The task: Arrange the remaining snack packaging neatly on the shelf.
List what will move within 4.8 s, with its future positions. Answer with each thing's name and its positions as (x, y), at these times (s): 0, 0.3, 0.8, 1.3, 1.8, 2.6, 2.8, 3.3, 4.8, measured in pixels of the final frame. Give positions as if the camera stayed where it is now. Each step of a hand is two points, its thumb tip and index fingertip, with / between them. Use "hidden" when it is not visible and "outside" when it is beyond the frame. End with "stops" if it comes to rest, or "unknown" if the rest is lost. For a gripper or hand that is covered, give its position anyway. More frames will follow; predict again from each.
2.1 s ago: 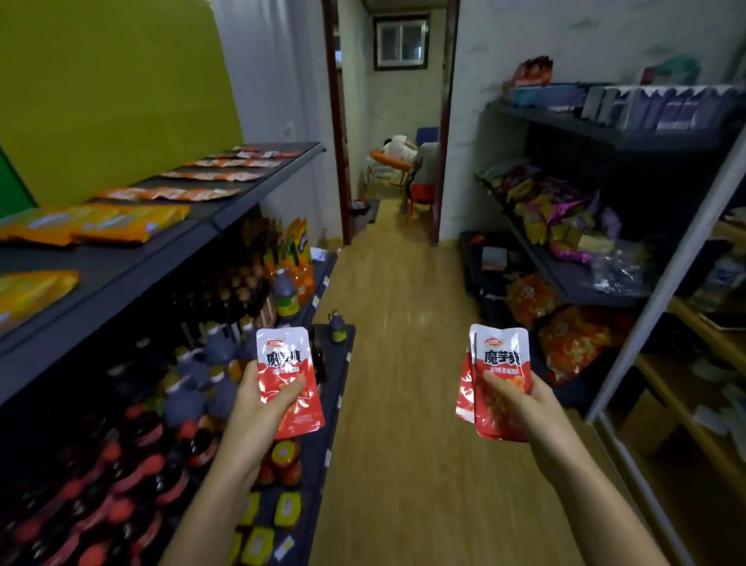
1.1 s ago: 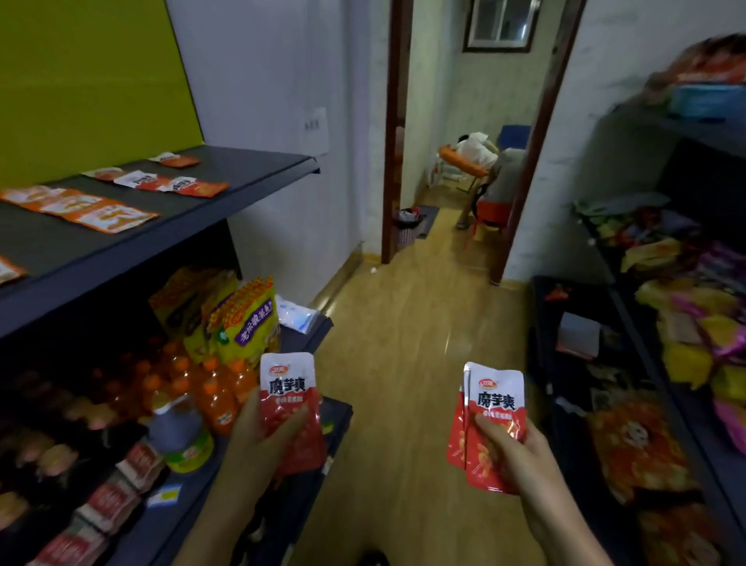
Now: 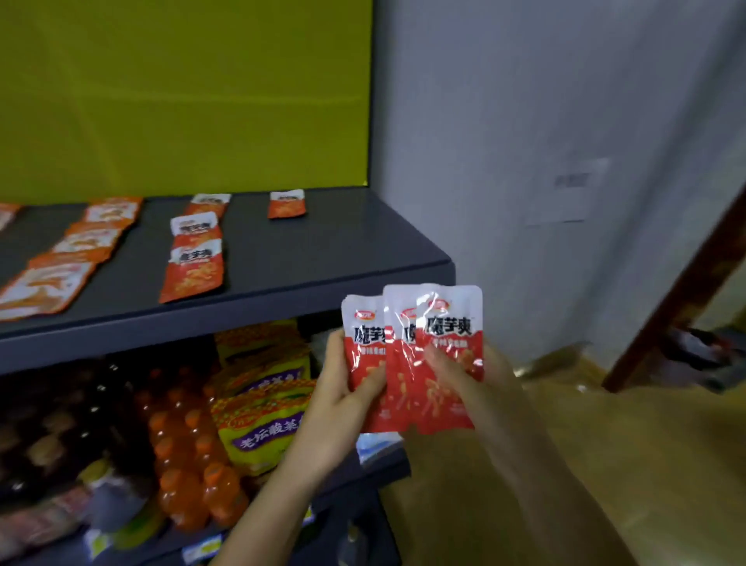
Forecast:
red and white konjac snack packet: (450, 356) (355, 304) (239, 236) (288, 194) (291, 225) (293, 221) stops
red and white konjac snack packet: (402, 356) (312, 306) (170, 219) (137, 202) (189, 203) (260, 204) (294, 224) (294, 251) (305, 252)
red and white konjac snack packet: hidden hidden hidden (50, 156) (123, 163) (219, 212) (207, 205) (218, 210) (350, 199)
red and white konjac snack packet: (366, 356) (274, 312) (143, 236) (54, 213) (115, 210) (177, 199) (150, 192) (162, 196) (271, 186)
left hand: (385, 359)/(380, 328) (307, 317)/(292, 294) (197, 245)/(182, 213) (109, 223)/(78, 193) (159, 218)/(137, 195) (207, 207)/(195, 187) (177, 199)/(160, 176) (190, 201)/(172, 182) (265, 178)/(262, 169)
right hand: (432, 351)/(428, 332) (333, 301)/(325, 292) (212, 221)/(210, 205) (286, 175)/(276, 181) (287, 210)/(306, 217) (255, 171)/(273, 205) (286, 190)/(300, 216) (290, 231)/(321, 248) (360, 196)/(375, 193)

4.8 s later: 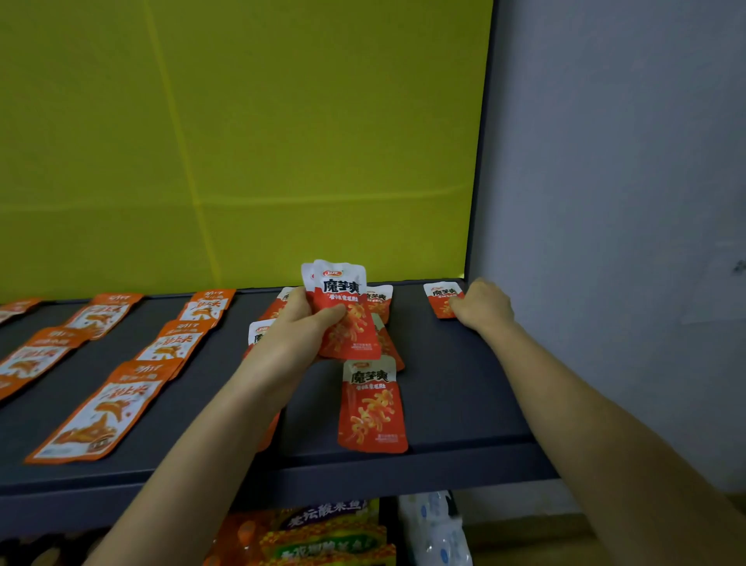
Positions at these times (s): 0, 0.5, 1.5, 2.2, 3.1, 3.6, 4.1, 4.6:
red and white konjac snack packet: (386, 344) (386, 344) (386, 344) (386, 344) (386, 344) (365, 337) (370, 333) (370, 333)
red and white konjac snack packet: (347, 313) (426, 315) (449, 318) (450, 326) stops
red and white konjac snack packet: (311, 284) (391, 296) (494, 388) (495, 391) (495, 381) stops
left hand: (343, 299)/(342, 287) (429, 303)/(417, 280) (482, 349)/(460, 348) (468, 340)/(446, 340) (445, 322)/(429, 310) (361, 352)/(341, 351) (362, 345)/(350, 337) (358, 335)/(343, 329)
right hand: (457, 298)/(475, 292) (441, 279)/(445, 316) (461, 311)/(479, 331) (469, 301)/(478, 314) (464, 315)/(453, 298) (371, 355)/(384, 349) (368, 347)/(383, 321) (372, 333)/(382, 311)

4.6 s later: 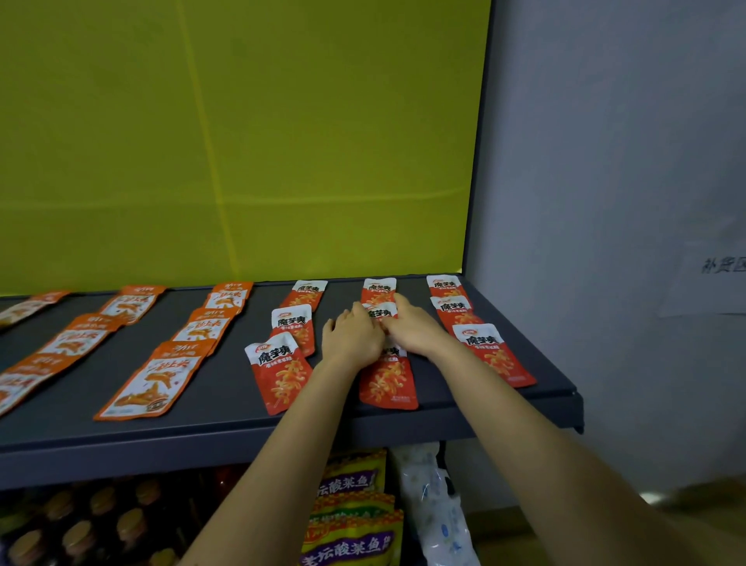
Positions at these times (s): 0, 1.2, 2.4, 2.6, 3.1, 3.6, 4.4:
left hand: (371, 318)/(357, 314) (379, 355)/(366, 332) (268, 366)/(263, 346) (268, 362)/(271, 338) (276, 348)/(278, 342) (283, 318)/(270, 309) (282, 310)/(275, 308)
right hand: (384, 316)/(391, 298) (392, 348)/(396, 319) (283, 363)/(306, 337) (277, 364)/(300, 343) (284, 353)/(301, 335) (309, 315)/(323, 304) (310, 311)/(319, 292)

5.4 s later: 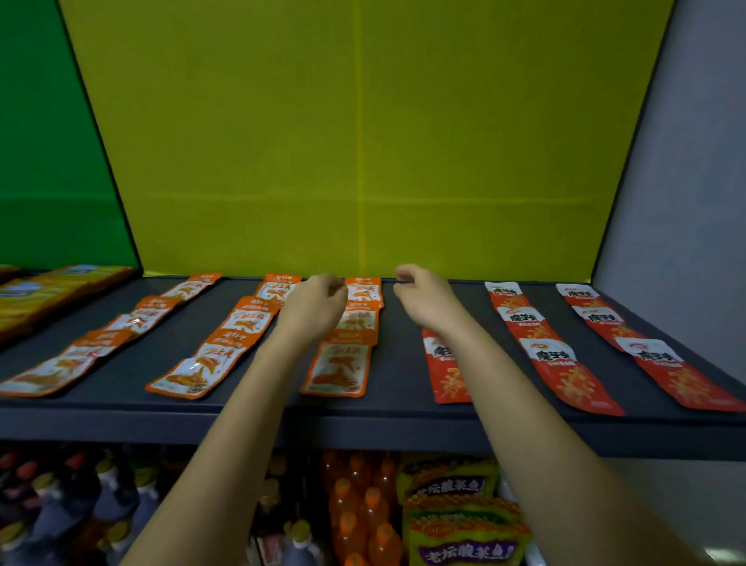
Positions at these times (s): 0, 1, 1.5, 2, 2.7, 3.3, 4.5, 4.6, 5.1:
left hand: (341, 285)/(343, 292) (336, 305)/(333, 307) (321, 345)/(319, 345) (331, 347)/(322, 329) (216, 309)/(210, 310) (236, 301)/(241, 295) (190, 340)/(209, 333) (191, 339)/(209, 331) (112, 317)/(130, 314)
right hand: (399, 282)/(396, 266) (367, 306)/(376, 299) (359, 340)/(367, 322) (354, 342)/(363, 320) (255, 309)/(276, 296) (263, 302)/(301, 281) (231, 339)/(270, 301) (233, 338)/(272, 300) (200, 310)/(216, 282)

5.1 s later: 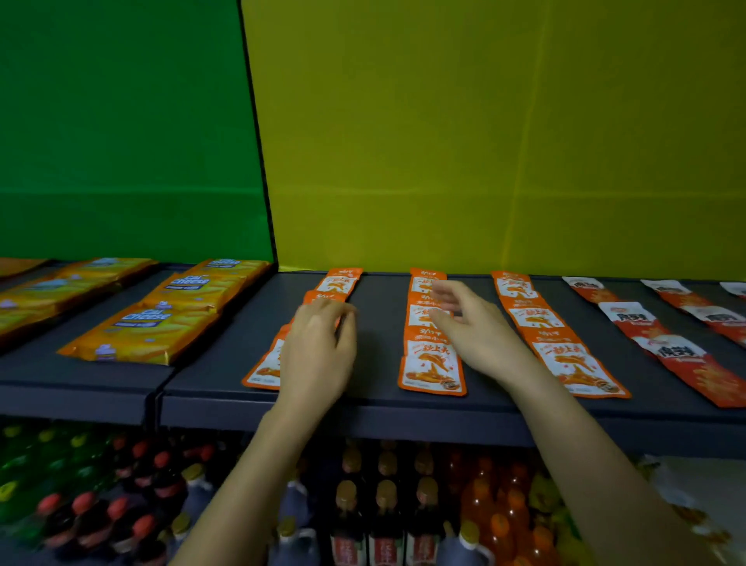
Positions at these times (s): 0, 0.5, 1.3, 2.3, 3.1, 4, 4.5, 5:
left hand: (346, 311)/(352, 308) (294, 300)/(292, 297) (304, 288)/(301, 283) (290, 293)/(293, 304) (287, 301)/(285, 326) (266, 316)/(279, 316) (117, 279)/(132, 277) (137, 302)/(149, 293)
right hand: (429, 305)/(429, 277) (320, 301)/(341, 291) (334, 292)/(351, 281) (348, 299)/(362, 285) (339, 309)/(352, 294) (324, 320)/(339, 298) (208, 290)/(237, 276) (189, 289)/(210, 284)

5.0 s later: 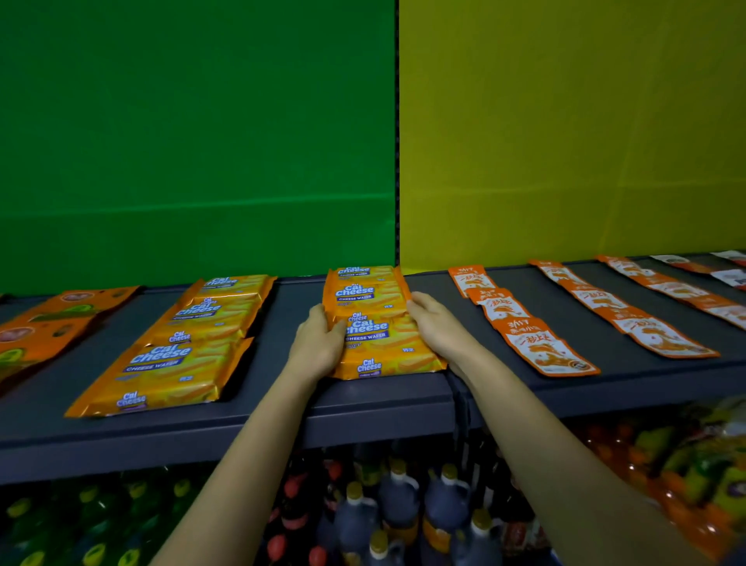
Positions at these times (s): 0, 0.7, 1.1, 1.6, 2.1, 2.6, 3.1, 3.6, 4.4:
left hand: (341, 315)/(333, 307) (325, 297)/(303, 288) (324, 282)/(315, 278) (319, 278)/(325, 284) (313, 249)/(318, 251) (138, 274)/(149, 272) (137, 321)/(147, 310) (151, 306)/(157, 300) (172, 296)/(188, 293)
right hand: (407, 295)/(404, 290) (404, 282)/(406, 285) (396, 272)/(394, 273) (393, 273)/(388, 275) (382, 258)/(375, 250) (252, 271)/(255, 256) (235, 311)/(240, 309) (248, 297)/(247, 297) (254, 286)/(248, 298)

